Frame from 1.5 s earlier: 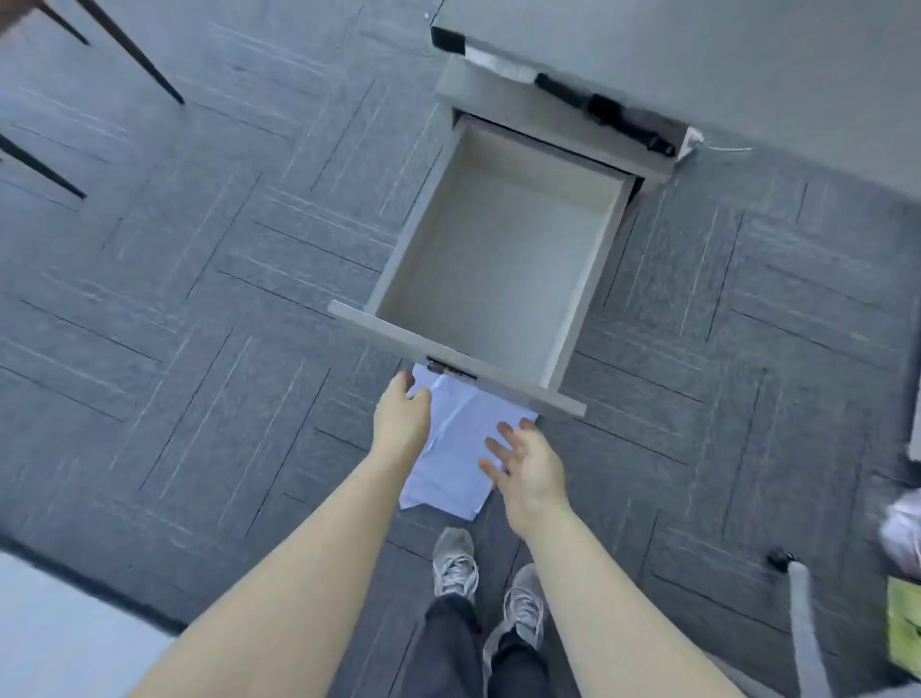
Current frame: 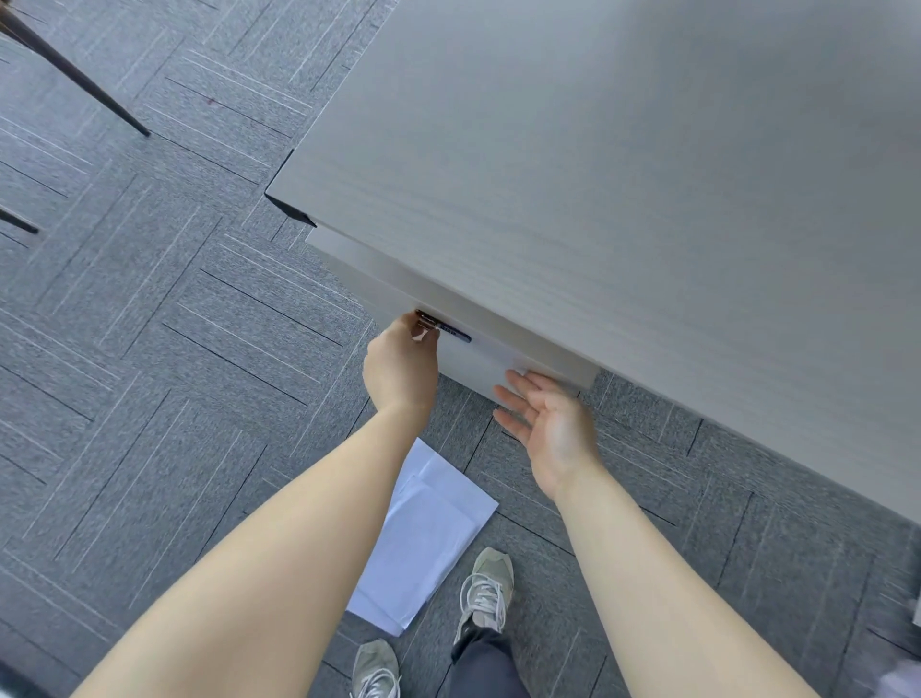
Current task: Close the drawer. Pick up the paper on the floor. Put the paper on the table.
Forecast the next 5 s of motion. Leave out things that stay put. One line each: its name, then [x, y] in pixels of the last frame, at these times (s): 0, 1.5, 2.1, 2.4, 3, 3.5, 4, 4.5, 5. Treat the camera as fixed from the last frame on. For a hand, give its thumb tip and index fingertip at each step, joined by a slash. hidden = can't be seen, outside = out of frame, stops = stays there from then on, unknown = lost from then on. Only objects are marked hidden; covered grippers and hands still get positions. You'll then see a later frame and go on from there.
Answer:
stack of white paper sheets: [422, 533] [422, 533] [392, 521] [392, 521] [376, 517] [344, 437] hidden [723, 23] outside
left hand: [428, 325]/[424, 320] [297, 575]/[296, 587] [324, 520]/[305, 521] [350, 519]/[347, 503] [321, 526]/[314, 513] [140, 584]/[180, 517] unknown
right hand: [530, 399]/[520, 372] [419, 598]/[418, 597] [426, 542]/[433, 537] [407, 527]/[421, 524] [381, 527]/[379, 521] [300, 586]/[289, 558] unknown

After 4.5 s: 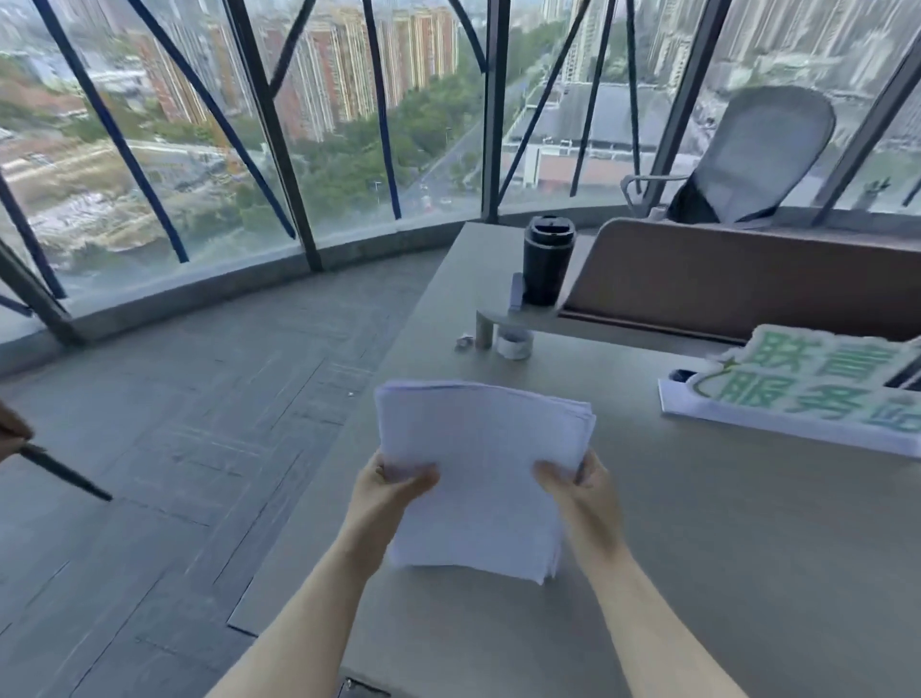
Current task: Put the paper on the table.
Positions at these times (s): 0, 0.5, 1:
stack of white paper sheets: [482, 478] [437, 423] [408, 437]
left hand: [438, 481]/[432, 458] [385, 417]/[386, 403] [362, 424]/[363, 411]
right hand: [532, 477]/[536, 464] [479, 419]/[472, 407] [440, 432]/[452, 425]

